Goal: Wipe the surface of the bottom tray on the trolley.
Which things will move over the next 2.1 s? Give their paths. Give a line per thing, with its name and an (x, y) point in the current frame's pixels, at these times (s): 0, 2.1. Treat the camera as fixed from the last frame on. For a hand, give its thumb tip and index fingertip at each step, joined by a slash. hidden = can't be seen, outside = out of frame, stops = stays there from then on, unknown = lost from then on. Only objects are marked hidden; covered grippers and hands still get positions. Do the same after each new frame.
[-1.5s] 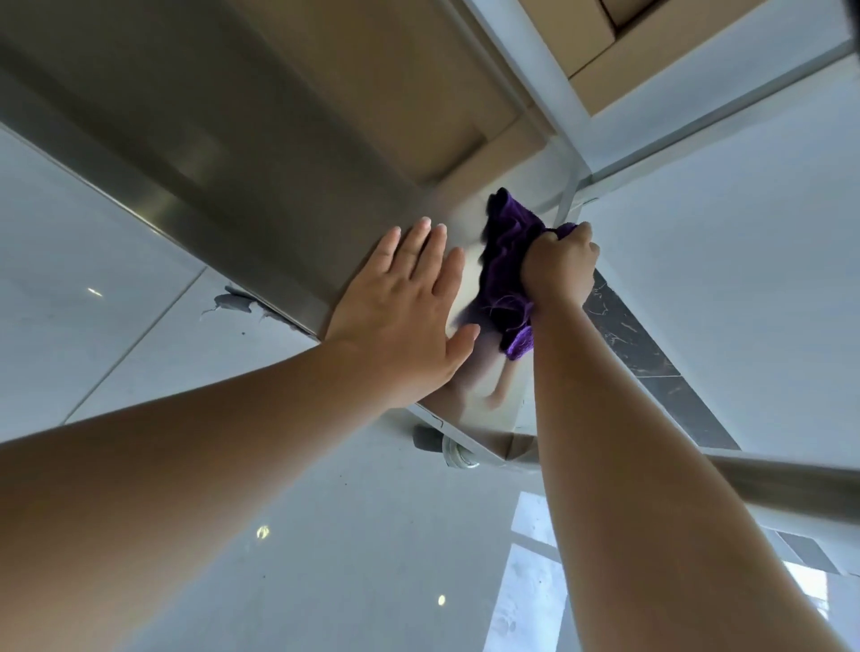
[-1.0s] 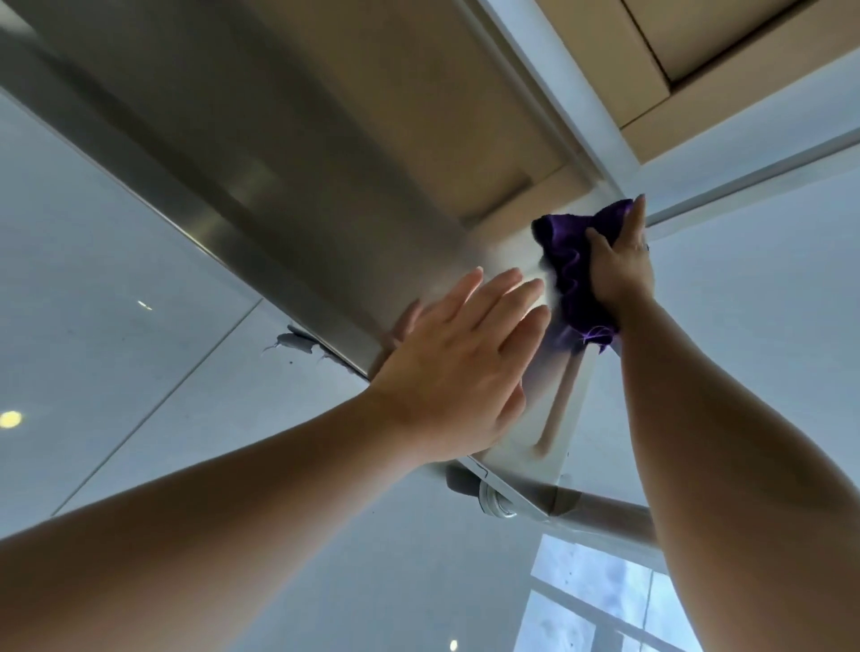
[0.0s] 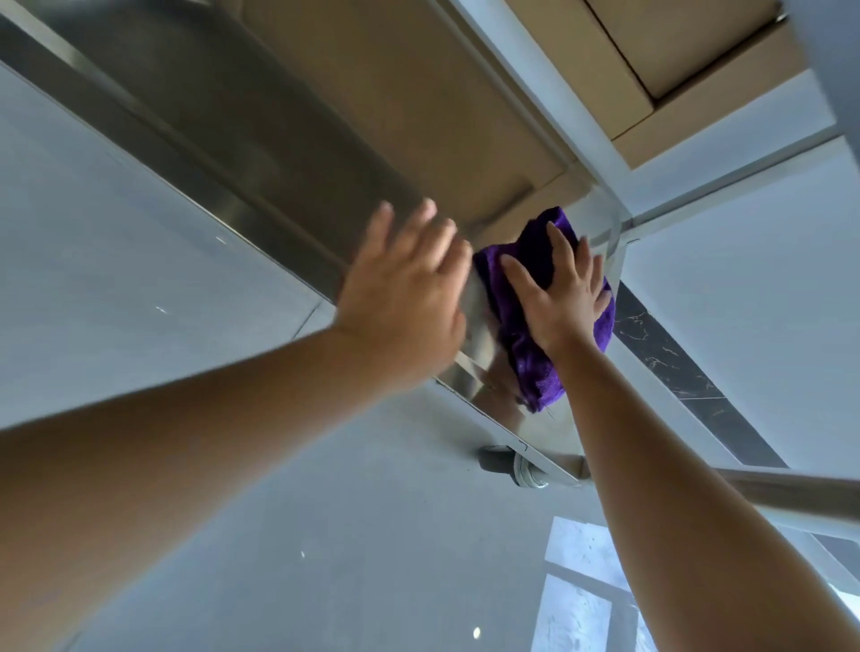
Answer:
purple cleaning cloth: (535, 289) (835, 557)
left hand: (454, 296)/(448, 247) (622, 488)/(597, 483)
right hand: (499, 253)/(547, 220) outside

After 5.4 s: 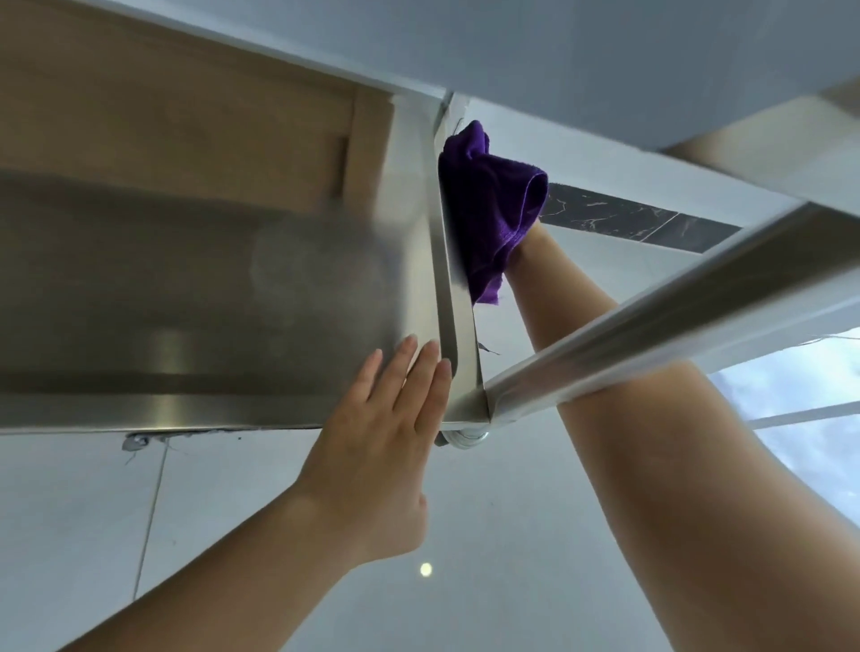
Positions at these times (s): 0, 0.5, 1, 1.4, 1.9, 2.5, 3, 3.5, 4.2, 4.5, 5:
purple cleaning cloth: hidden hidden (498, 430) (466, 419) (451, 418) (437, 407) (425, 395) (272, 364) (109, 376) outside outside

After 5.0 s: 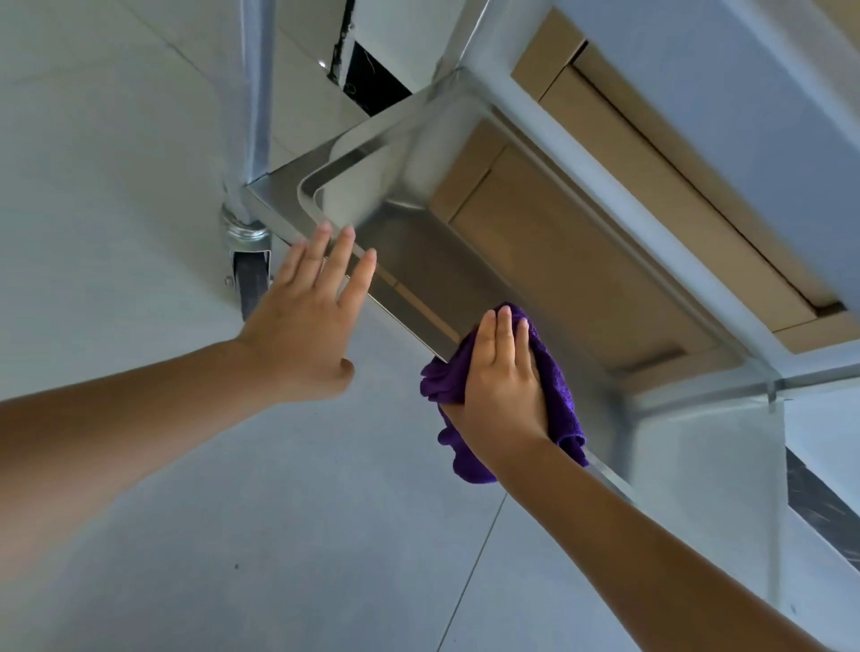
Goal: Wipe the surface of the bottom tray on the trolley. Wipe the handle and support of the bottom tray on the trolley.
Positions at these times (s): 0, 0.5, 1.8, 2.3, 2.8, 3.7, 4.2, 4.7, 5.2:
purple cleaning cloth: (504, 393) (402, 303) hidden hidden outside (243, 171) (297, 179) (326, 148) (379, 117)
left hand: (343, 350)/(370, 237) (316, 300)/(341, 250) (242, 202)/(251, 222) unknown
right hand: (443, 378)/(494, 298) (328, 272)/(376, 199) unknown

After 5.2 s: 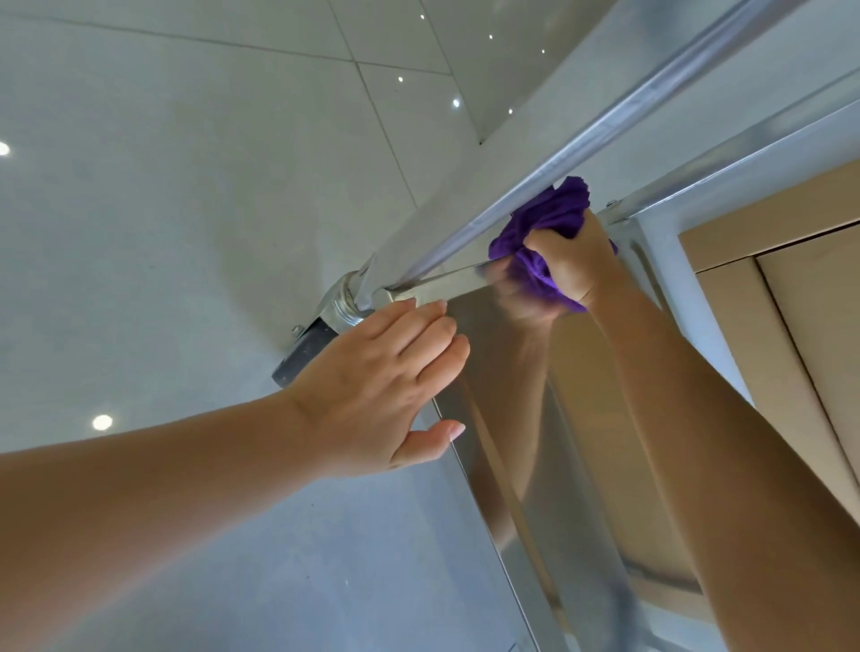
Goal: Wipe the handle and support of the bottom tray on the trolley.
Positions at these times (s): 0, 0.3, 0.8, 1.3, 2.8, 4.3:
purple cleaning cloth: (544, 235) (571, 231) (608, 228) (532, 257) (447, 368) hidden
left hand: (457, 404)/(436, 332) (459, 400)/(437, 327) (454, 394)/(440, 320) (459, 387)/(451, 309) (328, 390)/(385, 320) unknown
right hand: (531, 235)/(533, 252) (562, 221)/(549, 234) (595, 213)/(601, 215) (499, 242)/(505, 249) (373, 418)/(367, 338) unknown

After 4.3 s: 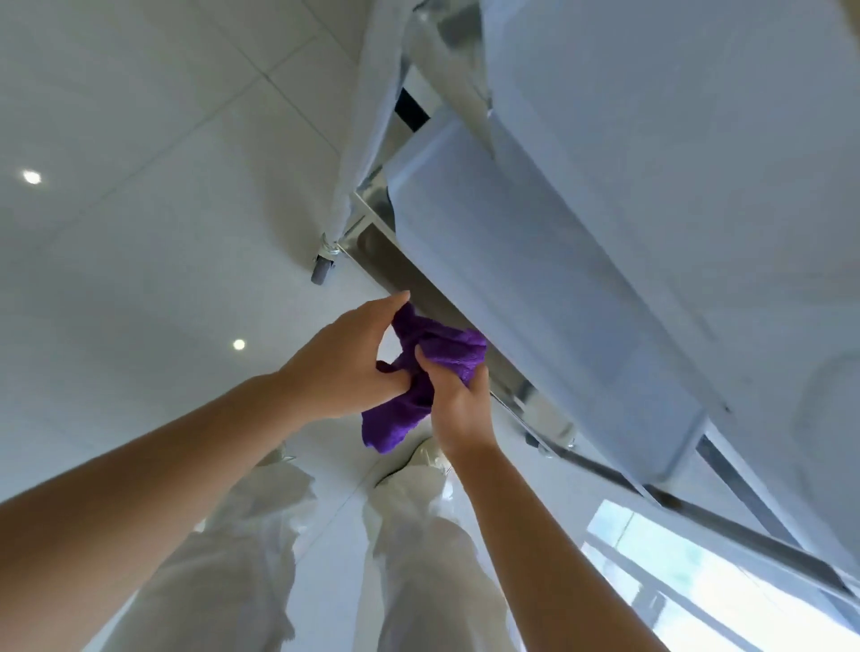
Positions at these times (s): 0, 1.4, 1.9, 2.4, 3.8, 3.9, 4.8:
purple cleaning cloth: (423, 366) outside outside outside outside outside outside
stainless steel three-tier trolley: (605, 269) outside (853, 340) (832, 422) outside outside outside
left hand: (418, 364)/(413, 283) outside outside outside outside outside unknown
right hand: (410, 356)/(405, 364) outside outside outside outside outside unknown

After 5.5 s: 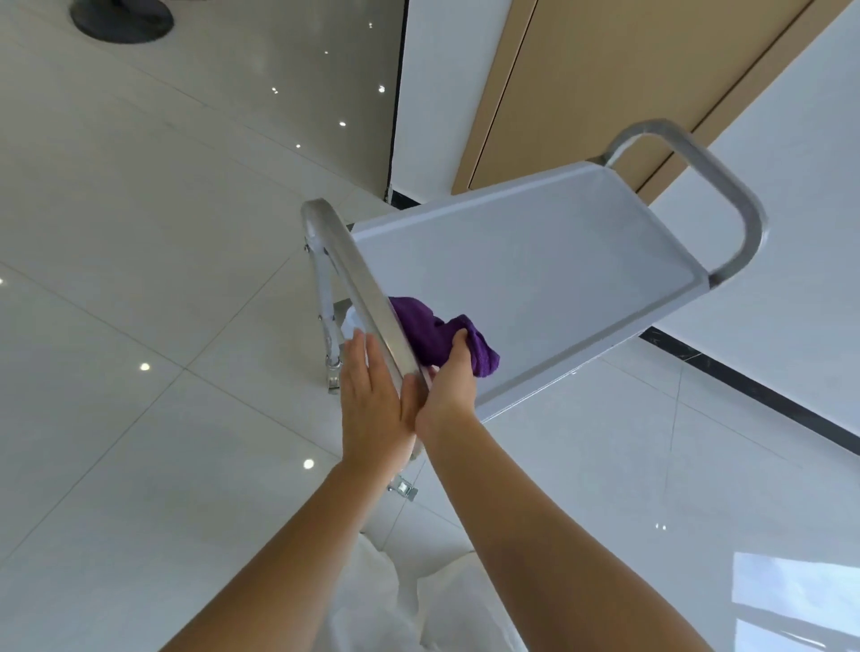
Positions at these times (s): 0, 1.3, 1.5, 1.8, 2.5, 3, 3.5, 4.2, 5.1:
purple cleaning cloth: (441, 336) (462, 288) (453, 260) (453, 215) (465, 164) (468, 153) (392, 31) (381, 21) (374, 65)
stainless steel three-tier trolley: (531, 276) (512, 220) (513, 205) (520, 177) (535, 147) (537, 139) (523, 134) stops
left hand: (410, 366)/(367, 332) (400, 339)/(386, 271) (395, 301)/(380, 239) (390, 244)/(388, 190) (407, 177)/(410, 130) (414, 156)/(416, 122) (354, 57)/(362, 57) (360, 27)/(367, 25) (354, 86)/(365, 104)
right hand: (453, 326)/(429, 336) (447, 313)/(449, 268) (435, 283)/(441, 243) (427, 233)/(443, 200) (439, 177)/(457, 149) (441, 165)/(459, 140) (384, 25)/(400, 26) (380, 3)/(424, 4) (361, 76)/(392, 41)

